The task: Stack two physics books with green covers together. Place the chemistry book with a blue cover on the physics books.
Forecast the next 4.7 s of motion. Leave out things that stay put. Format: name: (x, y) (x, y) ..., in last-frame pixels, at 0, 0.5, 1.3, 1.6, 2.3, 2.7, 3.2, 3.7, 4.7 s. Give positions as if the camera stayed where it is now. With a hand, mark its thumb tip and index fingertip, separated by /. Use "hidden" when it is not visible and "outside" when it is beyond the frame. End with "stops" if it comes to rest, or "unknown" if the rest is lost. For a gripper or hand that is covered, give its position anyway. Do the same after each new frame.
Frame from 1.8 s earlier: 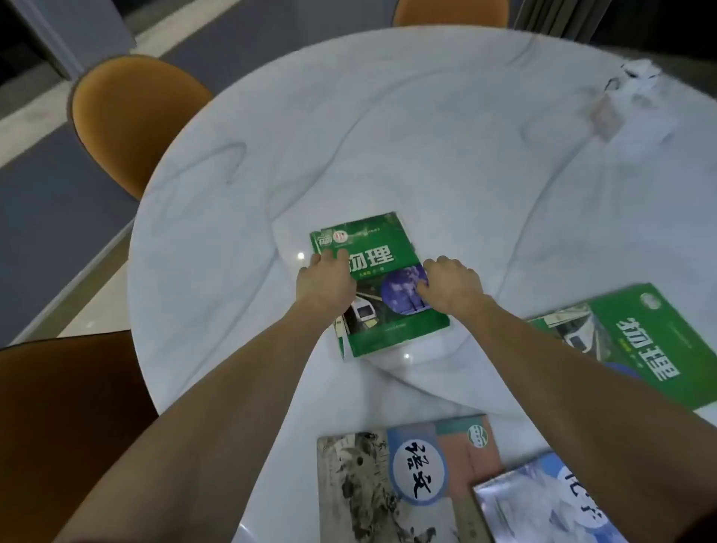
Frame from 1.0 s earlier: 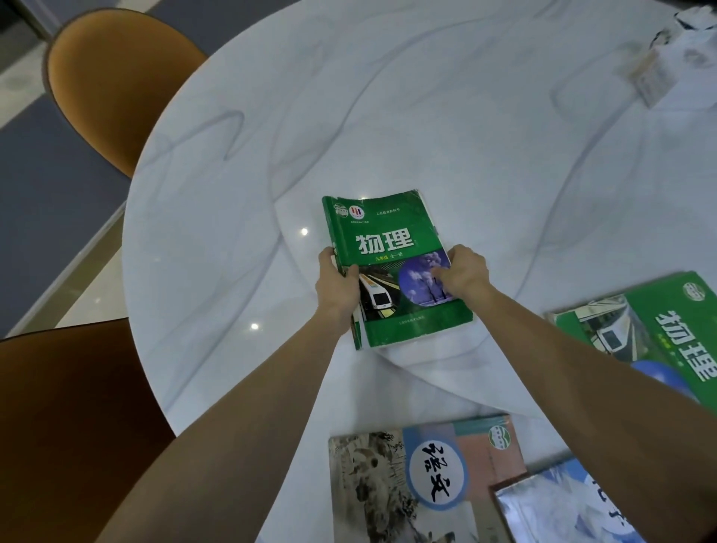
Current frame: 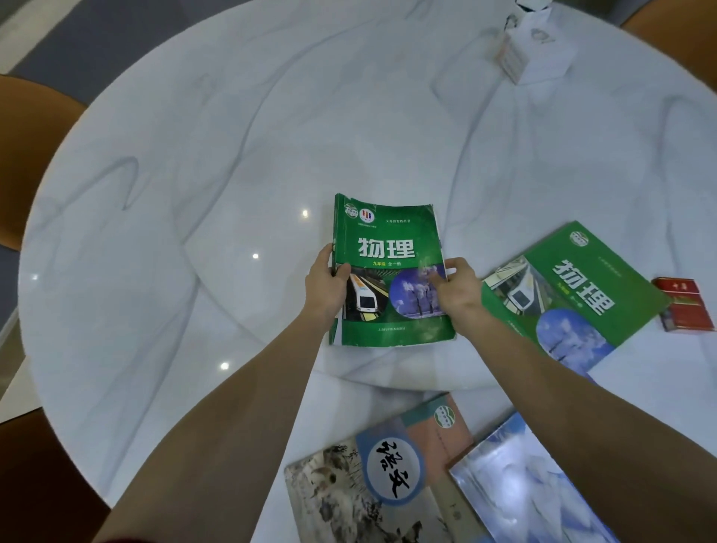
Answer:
green physics book: (567, 300) (567, 300) (567, 300) (569, 307) (570, 292) (455, 253) (388, 270) (388, 271) (389, 276)
left hand: (344, 267)/(341, 248) (350, 269)/(352, 267) (510, 270)/(509, 256) (525, 278)/(514, 260) (510, 265)/(501, 264) (396, 248)/(390, 247) (336, 270)/(333, 270) (336, 279)/(329, 286) (436, 320)/(429, 303)
right hand: (436, 272)/(444, 265) (441, 281)/(445, 281) (601, 325)/(616, 323) (609, 339)/(629, 347) (621, 312)/(616, 307) (510, 255)/(506, 252) (440, 264)/(436, 261) (443, 271)/(442, 280) (505, 335)/(508, 323)

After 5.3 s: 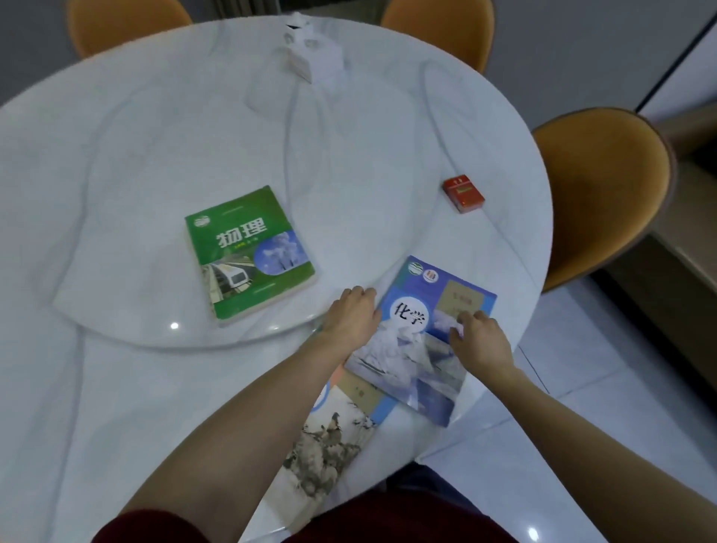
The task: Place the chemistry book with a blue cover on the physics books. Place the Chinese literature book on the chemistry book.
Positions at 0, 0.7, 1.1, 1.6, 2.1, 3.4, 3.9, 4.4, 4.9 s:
blue chemistry book: (420, 338) (428, 330) (378, 288) (276, 239) (254, 245) (249, 246) stops
Chinese literature book: (319, 431) (319, 431) (319, 431) (319, 431) (319, 431) (319, 431) (319, 431) (322, 412) (317, 417)
left hand: (376, 309)/(368, 299) (391, 314)/(399, 294) (331, 288)/(330, 268) (223, 256)/(221, 244) (208, 258)/(201, 249) (223, 277)/(220, 270) (270, 343)/(270, 331) (293, 381)/(273, 372) (277, 383)/(287, 360)
right hand: (456, 328)/(464, 327) (475, 354)/(472, 355) (429, 304)/(427, 299) (319, 232)/(318, 224) (292, 226)/(295, 220) (308, 252)/(313, 250) (349, 341)/(354, 336) (380, 427)/(383, 443) (369, 436)/(375, 442)

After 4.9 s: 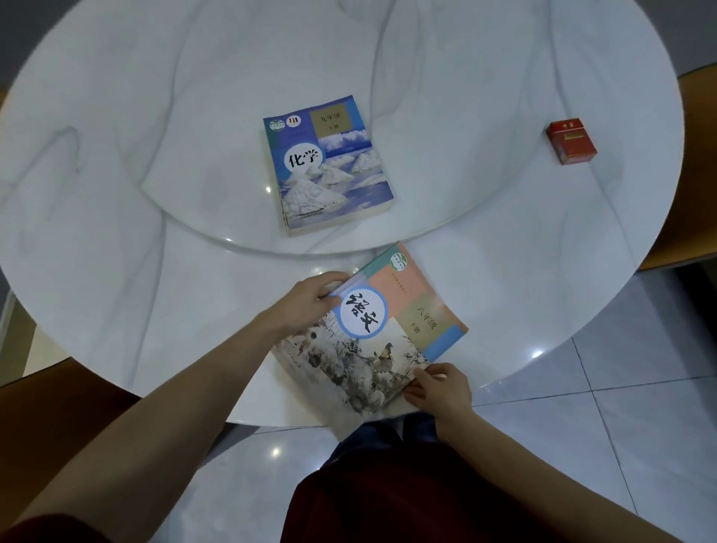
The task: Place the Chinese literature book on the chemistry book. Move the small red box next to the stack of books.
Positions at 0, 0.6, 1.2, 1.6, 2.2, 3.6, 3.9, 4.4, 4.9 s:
Chinese literature book: (367, 339) (357, 262) (333, 154) (325, 160) (329, 163) (322, 166) stops
small red box: (571, 141) (571, 141) (571, 141) (571, 141) (571, 141) (571, 141) (571, 141) (576, 139) (562, 125)
left hand: (339, 297)/(350, 279) (322, 243)/(329, 216) (278, 155)/(273, 148) (275, 162)/(276, 160) (284, 168)/(279, 175) (528, 141)/(519, 126) (586, 144)/(570, 117) (581, 162)/(572, 123) (564, 149)/(555, 102)
right hand: (416, 368)/(421, 375) (397, 291)/(388, 290) (377, 142)/(377, 151) (363, 143)/(363, 153) (374, 152)/(378, 159) (585, 134)/(580, 136) (605, 132)/(605, 134) (589, 137)/(586, 143) (570, 120)/(566, 119)

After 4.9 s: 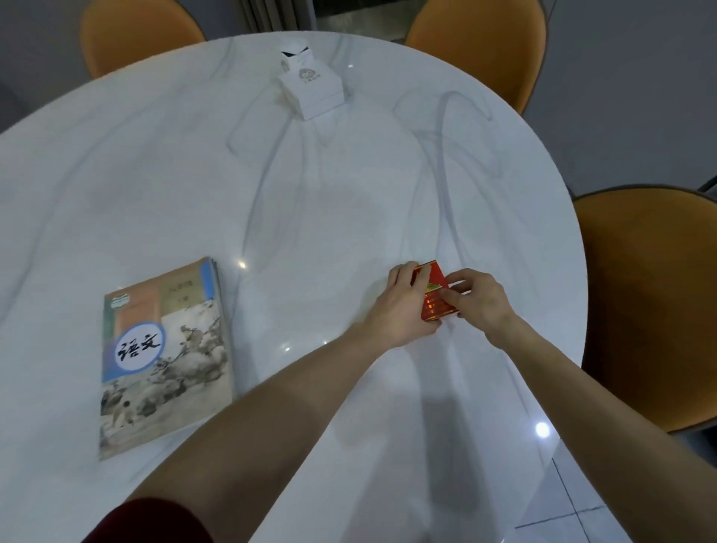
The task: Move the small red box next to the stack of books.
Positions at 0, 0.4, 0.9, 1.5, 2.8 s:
small red box: (432, 291) (324, 317) (98, 404) outside outside
left hand: (437, 321)/(424, 263) (330, 351)/(310, 287) (116, 442)/(93, 364) outside outside
right hand: (438, 289)/(439, 281) (322, 321)/(329, 307) (109, 408)/(111, 392) outside outside

